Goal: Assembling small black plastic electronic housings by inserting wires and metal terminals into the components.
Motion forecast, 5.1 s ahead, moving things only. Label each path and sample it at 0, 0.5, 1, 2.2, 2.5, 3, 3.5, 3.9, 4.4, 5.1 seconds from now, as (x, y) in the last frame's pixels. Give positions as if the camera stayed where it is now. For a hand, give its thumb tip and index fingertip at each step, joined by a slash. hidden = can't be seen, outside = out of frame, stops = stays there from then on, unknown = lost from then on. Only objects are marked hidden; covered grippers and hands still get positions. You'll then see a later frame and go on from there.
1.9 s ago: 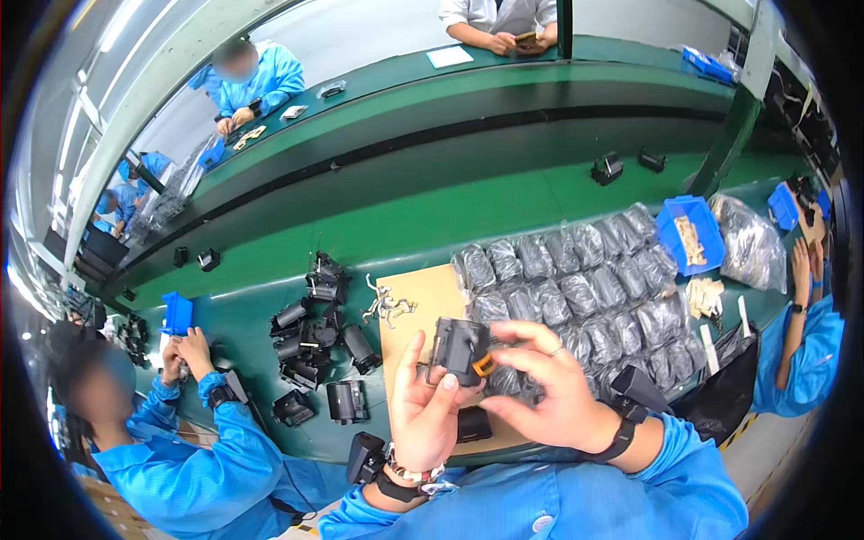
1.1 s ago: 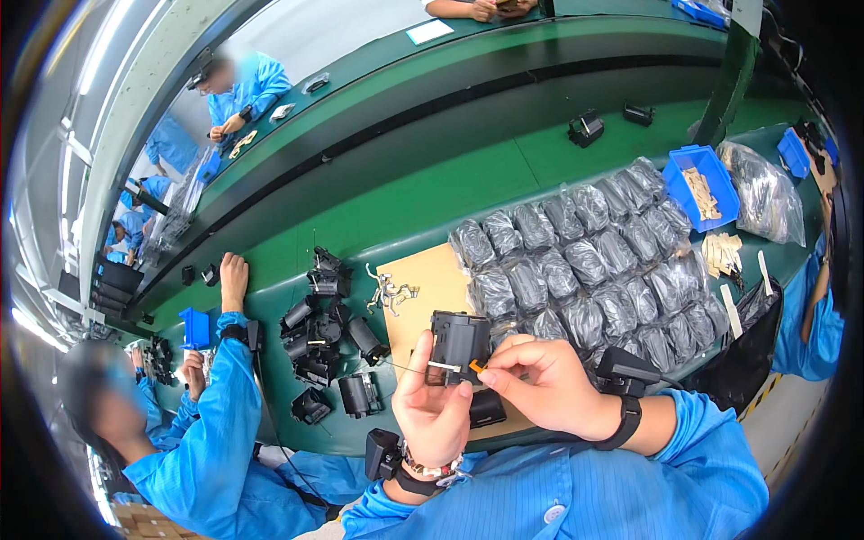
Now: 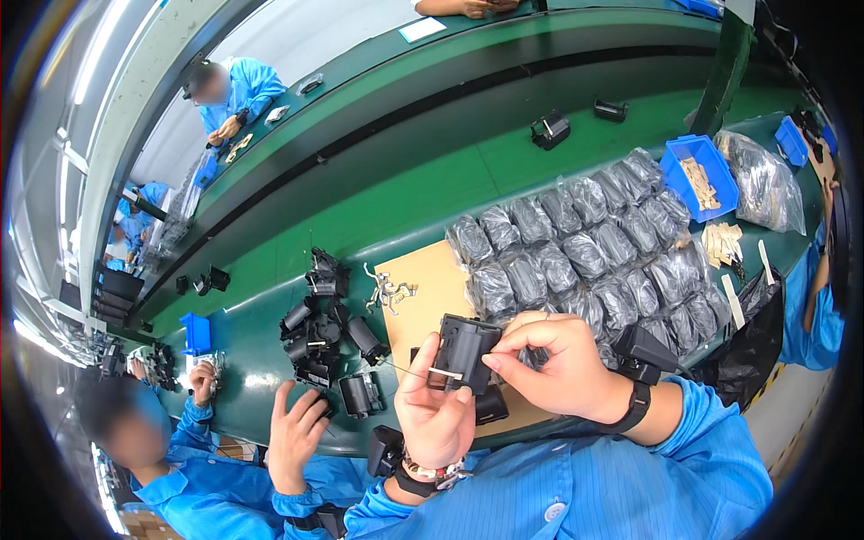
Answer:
black plastic housing: (466, 352) (464, 351) (471, 331) (513, 334) (505, 346) (536, 340) (530, 348) (527, 355) (449, 356) (329, 350)
orange flex strip with thin wire: (460, 375) (456, 369) (469, 307) (513, 353) (500, 360) (529, 332) (519, 343) (507, 359) (430, 365) hidden
left hand: (468, 393)/(430, 333) (468, 387)/(432, 330) (422, 367)/(412, 308) (526, 361)/(512, 324) (503, 373)/(492, 336) (505, 352)/(498, 342) (510, 384)/(492, 324) (499, 383)/(488, 355) (426, 384)/(411, 365) (336, 365)/(321, 359)
right hand: (493, 361)/(498, 358) (495, 349)/(504, 324) (490, 332)/(499, 306) (602, 319)/(613, 318) (717, 172)/(713, 169) (530, 389)/(534, 303) (524, 361)/(520, 319) (515, 375)/(513, 346) (523, 379)/(527, 320) (734, 266)/(738, 258)

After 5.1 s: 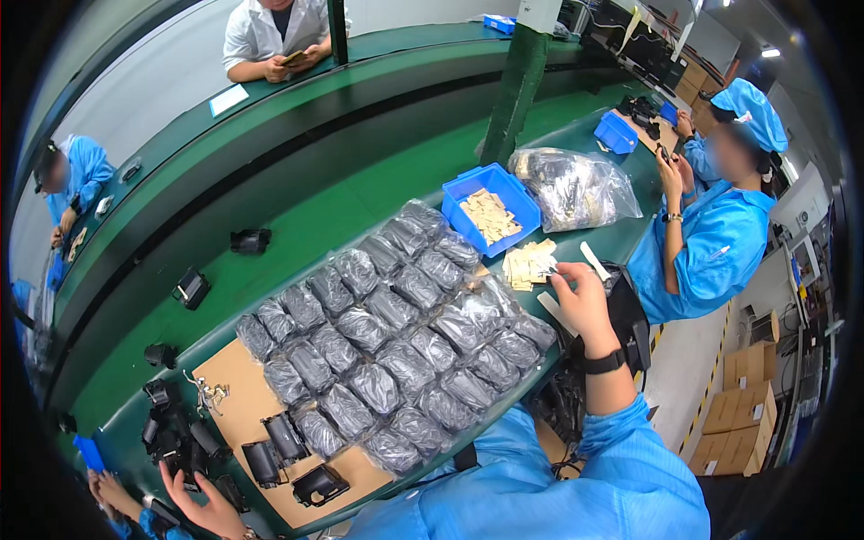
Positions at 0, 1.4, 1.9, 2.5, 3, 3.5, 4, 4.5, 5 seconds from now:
black plastic housing: (286, 437) (286, 437) (286, 437) (282, 436) (290, 445) (271, 428) (282, 429) (286, 435) (289, 437)
orange flex strip with thin wire: (551, 273) (381, 419) (331, 453) (358, 407) (288, 366) (306, 447) (309, 446) (290, 452) (292, 456)
left hand: (193, 472)/(179, 469) (366, 426)/(366, 422) (311, 454)/(315, 451) (302, 459)/(291, 449) (281, 481)/(263, 460) (293, 461)/(255, 424) (302, 462)/(251, 420) (306, 463)/(259, 422) (310, 467)/(261, 424)
right hand: (553, 279)/(557, 269) (405, 409)/(396, 407) (429, 322)/(425, 311) (357, 417)/(350, 412) (309, 454)/(296, 373) (310, 441)/(304, 432) (312, 449)/(310, 449) (313, 441)/(314, 437) (311, 443)/(312, 437)

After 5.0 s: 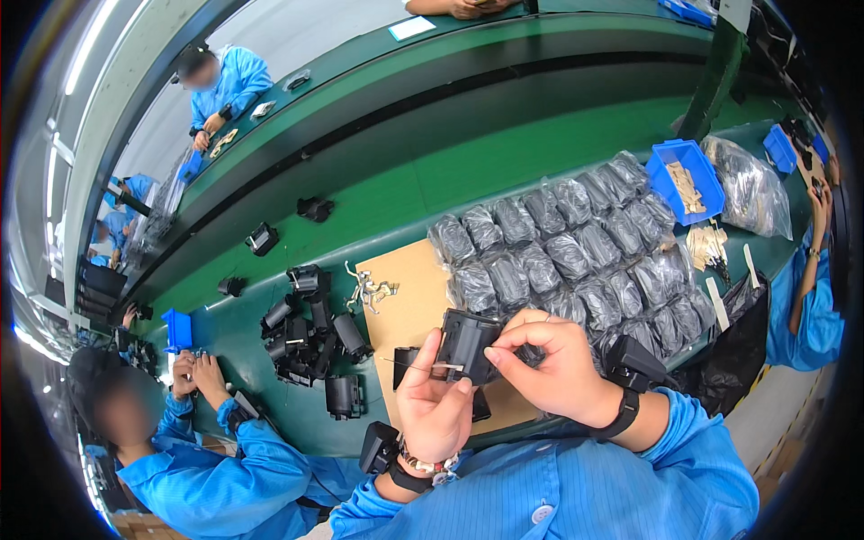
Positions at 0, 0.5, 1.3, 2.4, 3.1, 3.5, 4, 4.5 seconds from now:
black plastic housing: (468, 346) (469, 345) (480, 351) (470, 354) (503, 358) (507, 361) (524, 346) (504, 363)
orange flex strip with thin wire: (460, 367) (462, 366) (463, 340) (475, 372) (515, 373) (516, 374) (518, 335) (485, 372)
left hand: (469, 384)/(434, 328) (467, 381)/(437, 328) (486, 390)/(432, 311) (483, 387)/(461, 338) (513, 386)/(504, 352) (513, 385)/(491, 373) (491, 366)/(481, 364) (480, 397)/(465, 347)
right hand: (493, 356)/(497, 351) (495, 353)/(498, 349) (501, 337)/(501, 312) (487, 377)/(482, 373) (531, 380)/(538, 371) (705, 186)/(705, 183) (521, 373)/(526, 310) (498, 397)/(486, 339)

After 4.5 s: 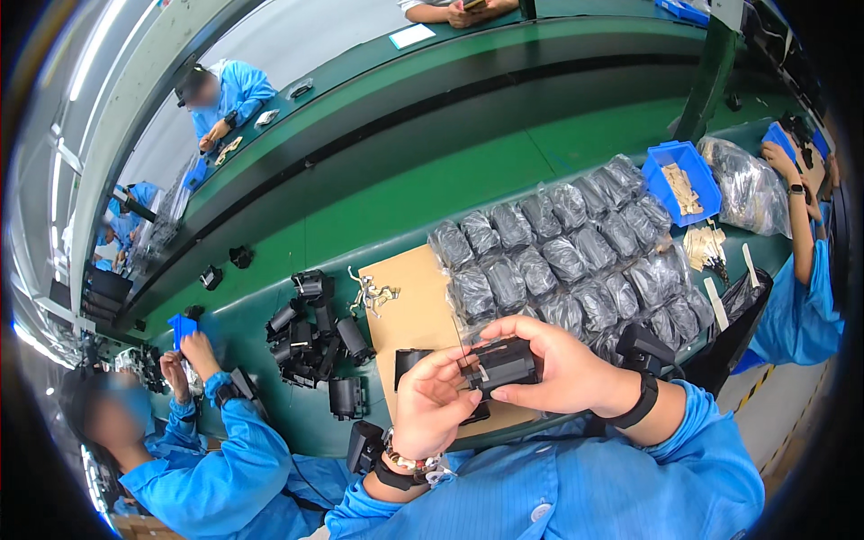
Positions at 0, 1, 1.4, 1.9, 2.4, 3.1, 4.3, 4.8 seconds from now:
black plastic housing: (501, 364) (490, 368) (381, 340) (304, 349) hidden hidden hidden hidden
orange flex strip with thin wire: (482, 373) (474, 374) (368, 352) hidden hidden hidden hidden hidden
orange flex strip with thin wire: hidden hidden hidden hidden hidden (713, 233) (558, 355) (490, 377)
left hand: (477, 397)/(463, 349) (467, 399)/(453, 369) (374, 369)/(353, 349) (295, 350)/(278, 334) (459, 415)/(443, 375) (451, 406)/(438, 371) (521, 371)/(525, 365) (465, 387)/(477, 390)
right hand: (495, 397)/(482, 341) (478, 391)/(466, 360) (505, 360)/(510, 297) (655, 295)/(652, 273) (723, 251)/(723, 247) (719, 236)/(716, 242) (598, 329)/(587, 328) (631, 285)/(628, 271)

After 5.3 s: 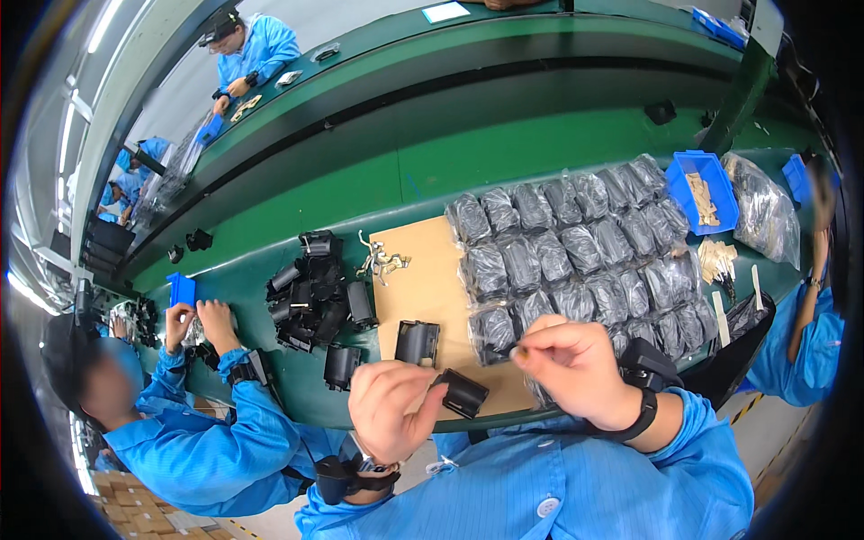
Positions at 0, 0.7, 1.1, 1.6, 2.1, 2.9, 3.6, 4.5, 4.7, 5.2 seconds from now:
black plastic housing: (460, 393) (465, 399) (489, 352) (474, 319) (472, 327) (481, 335) (481, 337) (499, 352) (495, 328) (494, 329)
orange flex strip with thin wire: (518, 352) (526, 365) (506, 300) (504, 331) (490, 346) (470, 354) (470, 357) (478, 356) (485, 306) (505, 334)
left hand: (449, 393)/(433, 385) (466, 425)/(469, 414) (462, 360)/(478, 316) (461, 358)/(452, 305) (474, 370)/(449, 310) (475, 376)/(453, 315) (474, 377)/(451, 316) (474, 381)/(471, 320) (452, 362)/(452, 301) (500, 366)/(474, 302)
right hand: (518, 358)/(513, 353) (527, 365)/(519, 356) (508, 301)/(500, 300) (504, 344)/(498, 347) (491, 360)/(492, 365) (505, 350)/(511, 349) (504, 351)/(511, 350) (506, 328)/(504, 299) (513, 330)/(517, 310) (513, 360)/(502, 330)

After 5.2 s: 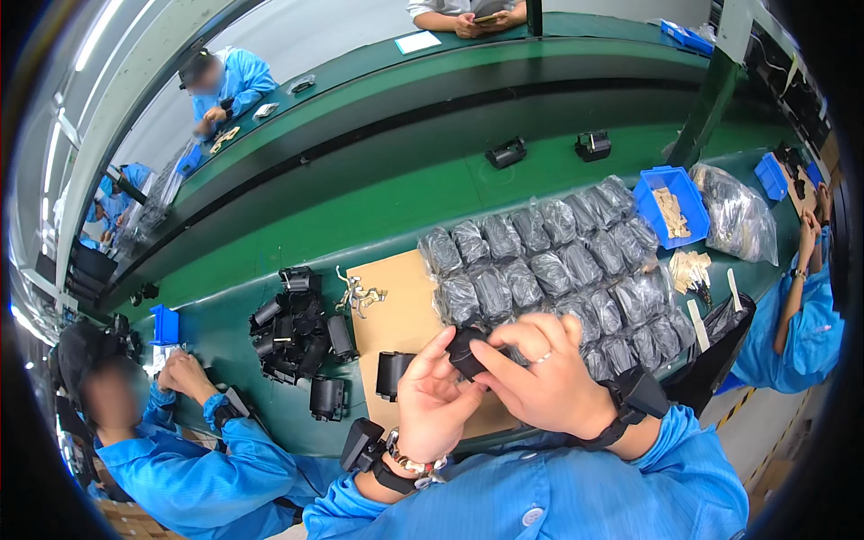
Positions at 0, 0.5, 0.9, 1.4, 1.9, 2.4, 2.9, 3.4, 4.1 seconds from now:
black plastic housing: (471, 351) (495, 355) (516, 353) (496, 363) (499, 356) (495, 373) (497, 371) (497, 366) (240, 358)
orange flex strip with thin wire: (482, 354) (501, 376) (521, 370) (501, 355) (487, 356) (472, 370) (480, 371) (480, 365) (238, 371)
left hand: (480, 386)/(451, 326) (498, 388)/(494, 343) (516, 381)/(503, 352) (485, 372)/(478, 348) (471, 384)/(459, 347) (468, 392)/(459, 359) (473, 392)/(465, 364) (476, 386)/(465, 360) (251, 380)/(235, 381)
right hand: (491, 379)/(478, 351) (516, 376)/(519, 370) (570, 362)/(580, 355) (675, 223)/(670, 212) (496, 373)/(494, 321) (486, 400)/(483, 355) (485, 388)/(482, 358) (488, 387)/(484, 345) (604, 331)/(610, 284)

